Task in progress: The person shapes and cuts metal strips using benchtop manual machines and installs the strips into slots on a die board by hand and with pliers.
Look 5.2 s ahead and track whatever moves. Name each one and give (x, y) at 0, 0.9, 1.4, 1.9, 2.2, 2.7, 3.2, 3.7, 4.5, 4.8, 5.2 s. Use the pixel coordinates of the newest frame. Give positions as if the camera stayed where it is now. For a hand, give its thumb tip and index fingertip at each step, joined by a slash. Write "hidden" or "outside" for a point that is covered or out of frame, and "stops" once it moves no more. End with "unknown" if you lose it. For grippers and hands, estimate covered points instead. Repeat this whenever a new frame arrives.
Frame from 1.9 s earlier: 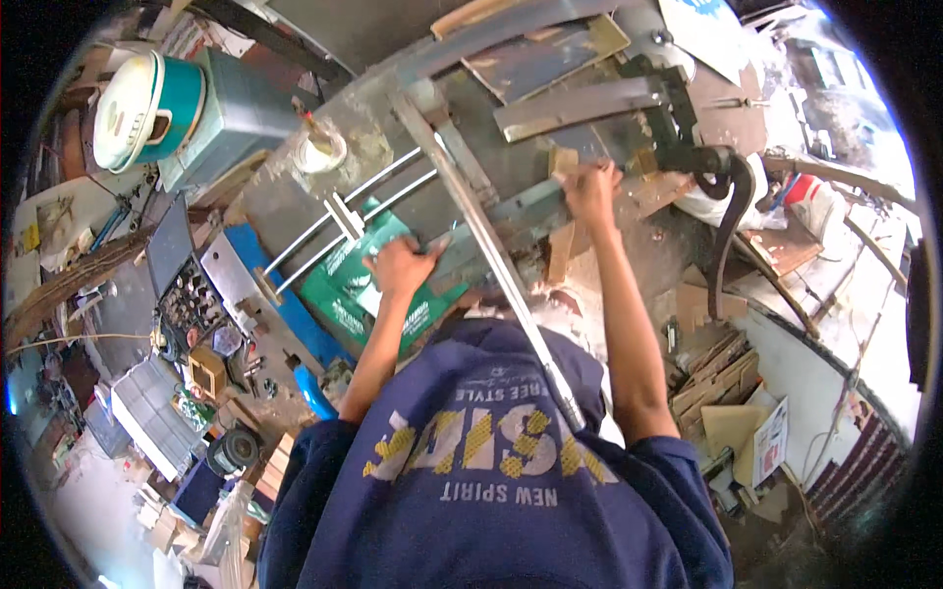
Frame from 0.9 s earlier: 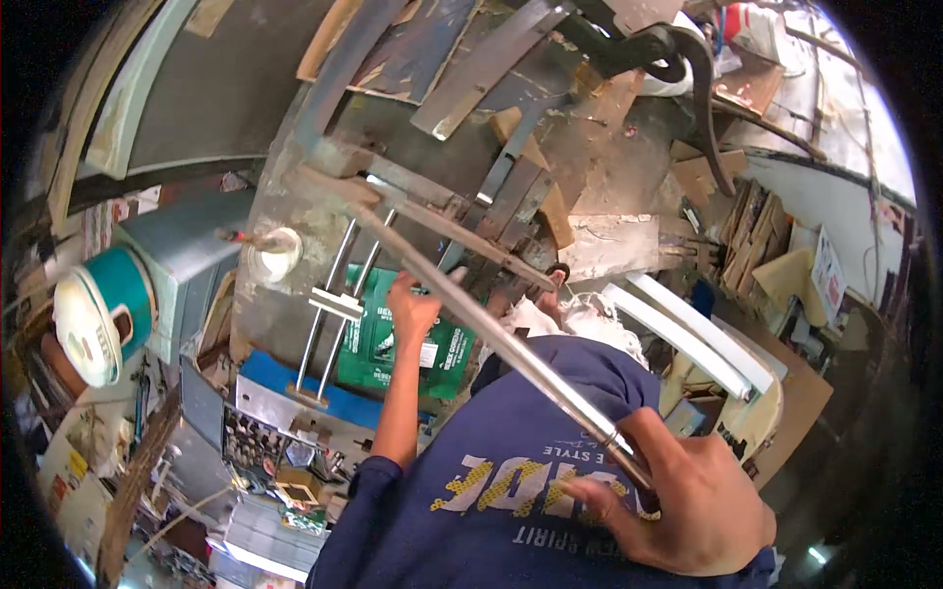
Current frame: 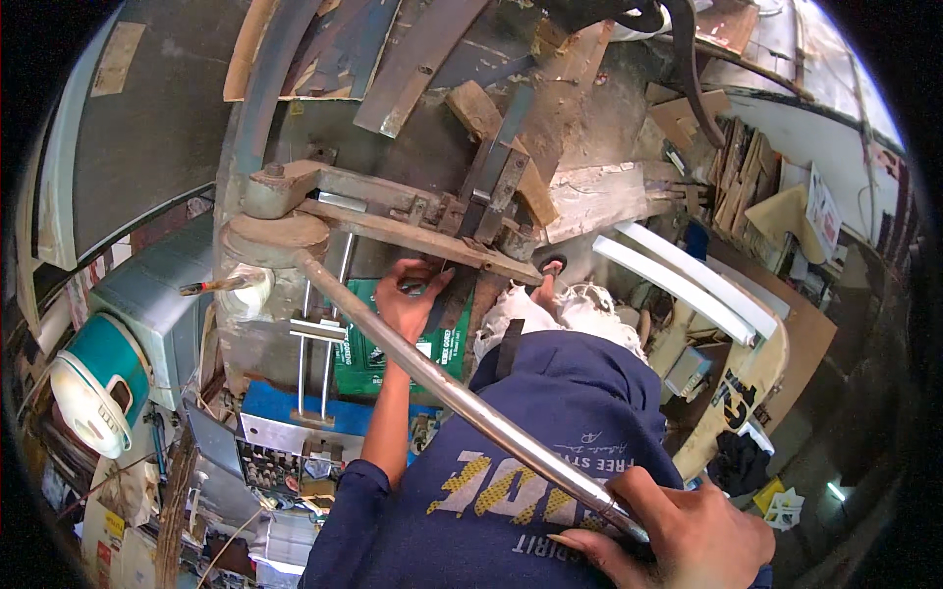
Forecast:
steel strip with a rounded bend: (480, 196) (488, 198) (487, 197) (484, 193) (463, 197) (456, 201) (467, 18) (625, 544) (618, 515) (601, 516) (589, 519)
long chrome lever of the bench machine: (449, 392) (448, 335) (462, 307) (467, 274) (504, 323) (504, 323) (504, 323) (504, 323) hidden hidden hidden
left hand: (449, 275)/(431, 269) (450, 275)/(432, 278) (452, 276)/(431, 278) (442, 279)/(428, 277) (425, 303)/(401, 313) (422, 306)/(416, 310) (392, 361)/(367, 370) (618, 528)/(560, 572) (621, 514)/(621, 517) (608, 512)/(612, 513) (601, 510)/(610, 507)
right hand: (576, 543)/(620, 494) (587, 462)/(642, 452) (572, 384)/(612, 377) (558, 334)/(573, 322) (584, 255)/(586, 279) (499, 101)/(515, 116) outside outside (595, 524)/(588, 543) (579, 527)/(576, 531) (576, 527)/(572, 530)

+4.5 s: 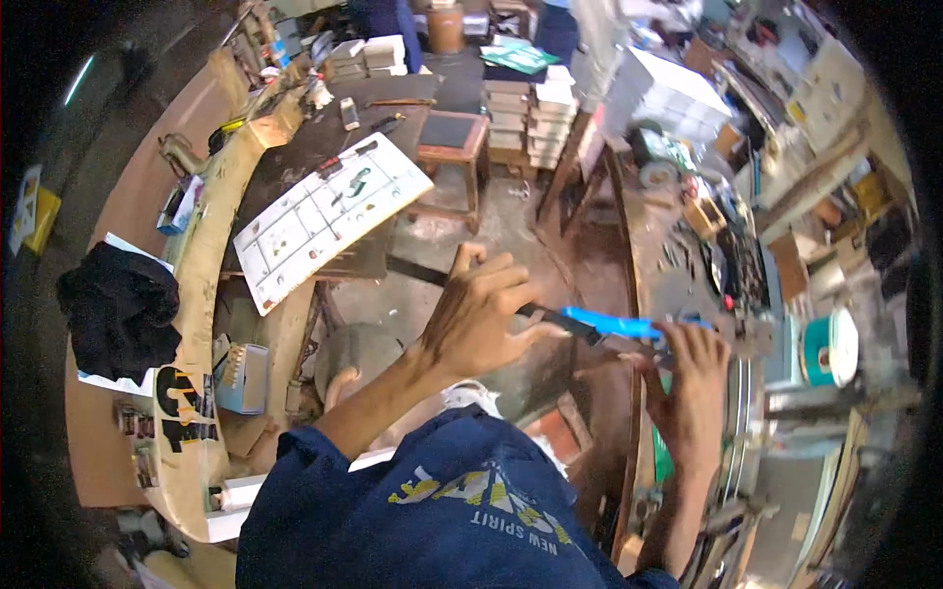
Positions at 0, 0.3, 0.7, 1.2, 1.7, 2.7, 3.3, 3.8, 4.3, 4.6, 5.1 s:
steel strip with a rounded bend: (541, 314) (450, 208) (411, 157) (420, 123) (356, 209) hidden (347, 222) (328, 216) stops
left hand: (555, 333)/(532, 307) (439, 221)/(418, 209) (387, 175)/(368, 180) (407, 137)/(399, 144) (384, 232)/(382, 235) (503, 325)/(511, 328) (367, 233)/(360, 233) (338, 234)/(326, 227) (343, 228)/(334, 225) stops
right hand: (649, 358)/(667, 323) (519, 207)/(524, 199) (435, 143)/(439, 136) (431, 110)/(438, 105) (356, 59)/(354, 58) outside (340, 14)/(334, 11) (346, 165)/(334, 160) (323, 196)/(315, 201) stops

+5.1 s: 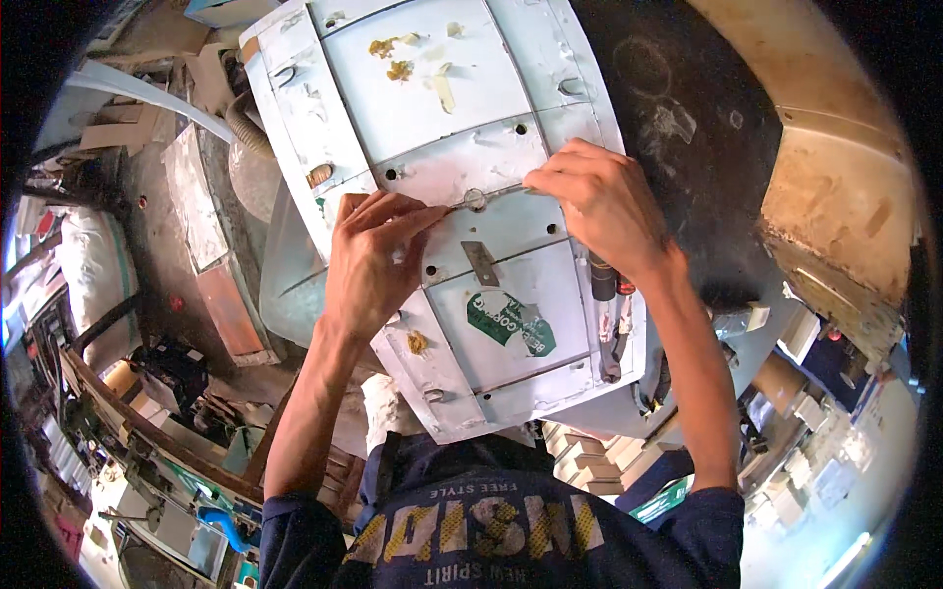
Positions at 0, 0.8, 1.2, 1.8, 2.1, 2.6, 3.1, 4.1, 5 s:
steel strip with a rounded bend: (474, 199) (472, 198) (471, 205) (457, 203) (461, 201) (473, 201) (472, 201) (456, 209) (415, 223)
cutting pliers with red and black grips: (610, 309) (610, 309) (610, 309) (608, 288) (621, 298) (626, 332) stops
left hand: (424, 230)/(444, 207) (422, 227)/(438, 210) (415, 235)/(435, 218) (401, 226)/(423, 210) (405, 224)/(427, 208) (415, 229)/(436, 212) (419, 223)/(434, 207) (424, 237)/(445, 212) (330, 273)/(338, 250)
right hand: (564, 192)/(536, 182) (559, 189)/(533, 178) (583, 201)/(560, 174) (588, 277)/(636, 237) (607, 279)/(660, 243) (618, 251)/(640, 208) (599, 176)/(579, 160) (500, 216)/(476, 203) (499, 211)/(480, 196)

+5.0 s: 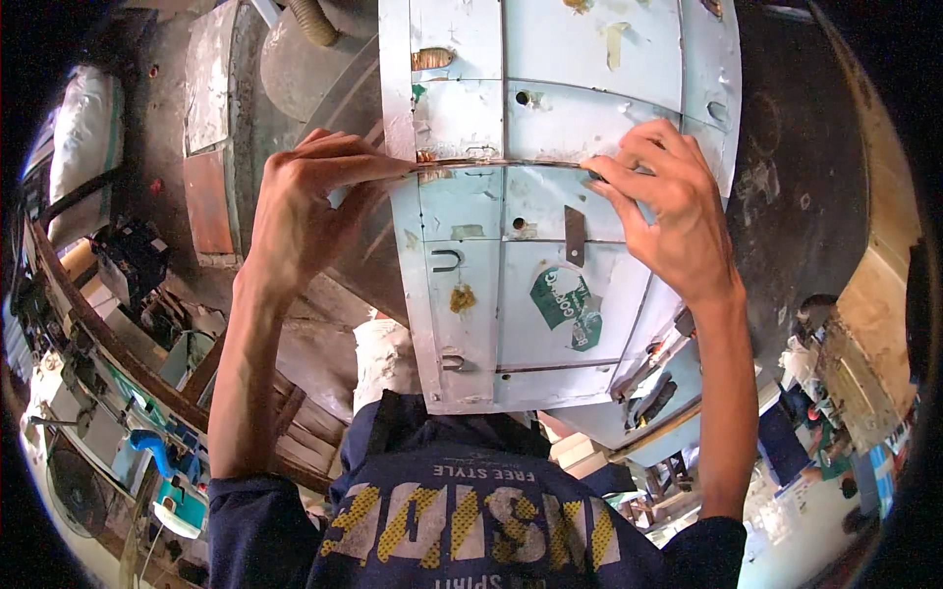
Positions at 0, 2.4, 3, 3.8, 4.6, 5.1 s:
steel strip with a rounded bend: (516, 162) (581, 161) (419, 336) hidden (92, 432) (117, 388)
left hand: (379, 183)/(405, 159) (526, 159)/(553, 148) (417, 485)/(419, 485) unknown
right hand: (606, 188)/(596, 164) (693, 194)/(686, 177) (642, 436)/(653, 383) (65, 445)/(53, 428) unknown

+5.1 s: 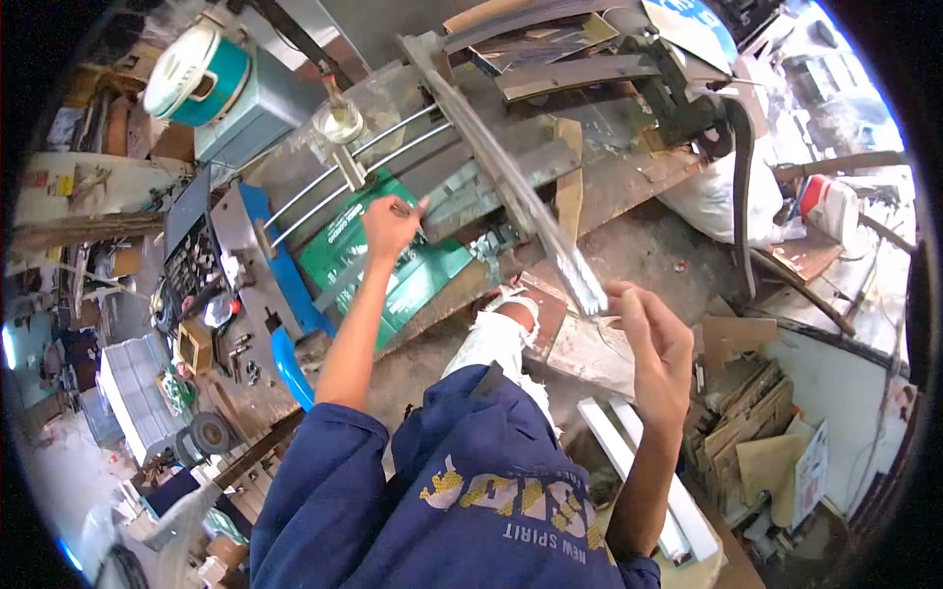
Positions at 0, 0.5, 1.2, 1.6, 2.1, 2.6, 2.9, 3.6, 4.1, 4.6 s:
steel strip with a rounded bend: (421, 215) (463, 226) (455, 244) (451, 255) (452, 252) (426, 257) (410, 260) (369, 268) (405, 387) (435, 570)
long chrome lever of the bench machine: (516, 191) (464, 161) (431, 157) (420, 164) (408, 194) (451, 219) (468, 209) (507, 161) stops
left hand: (426, 203)/(407, 217) (440, 240)/(427, 236) (462, 227)/(441, 230) (451, 239)/(446, 236) (454, 238)/(445, 235) (447, 248)/(436, 246) (460, 228)/(439, 219) (362, 255)/(373, 270) (419, 420)/(414, 419) (452, 579)/(441, 575)
right hand: (633, 296)/(607, 288) (500, 204)/(524, 194) (491, 233)/(535, 256) (489, 256)/(552, 287) (478, 324)/(539, 359) (509, 312)/(545, 335) (516, 281)/(539, 308) (471, 251)/(467, 255) (397, 304)/(403, 334) (382, 543)/(404, 534)

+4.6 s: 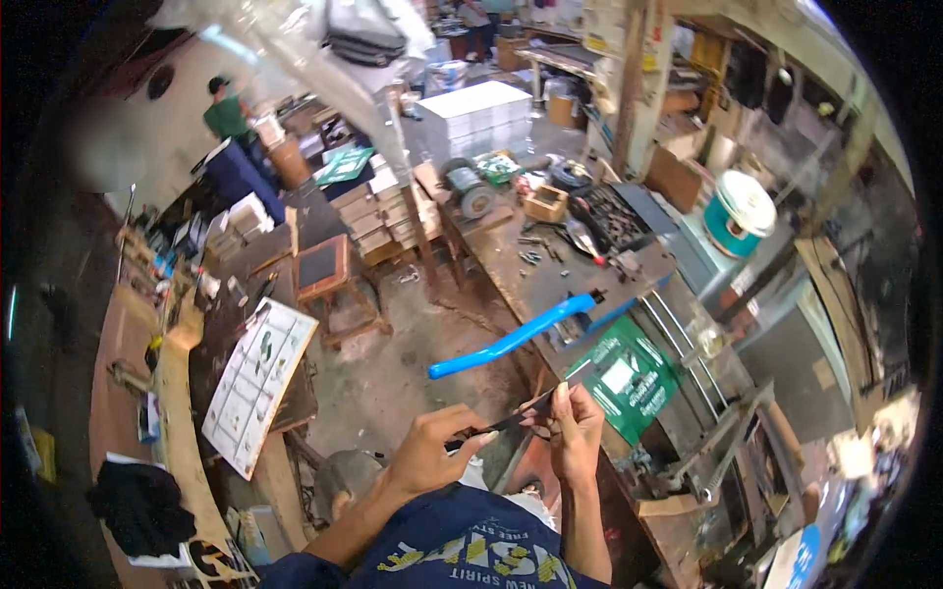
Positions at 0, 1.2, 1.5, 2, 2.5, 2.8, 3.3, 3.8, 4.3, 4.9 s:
steel strip with a rounded bend: (501, 424) (268, 325) (261, 380) stops
cutting pliers with red and black grips: hidden (252, 323) (252, 323) (278, 325) (253, 314) (268, 300) stops
left hand: (486, 438)/(487, 428) (275, 335)/(270, 335) (271, 381)/(266, 381) (272, 391)/(264, 390) stops
right hand: (562, 388)/(544, 402) (258, 290)/(260, 300) (254, 322)/(249, 316) (279, 323)/(276, 320) (246, 333)/(234, 334) (255, 368)/(248, 377) (253, 366)/(251, 374) (251, 364)/(250, 375) (250, 365)/(250, 375) (245, 358)/(242, 364)

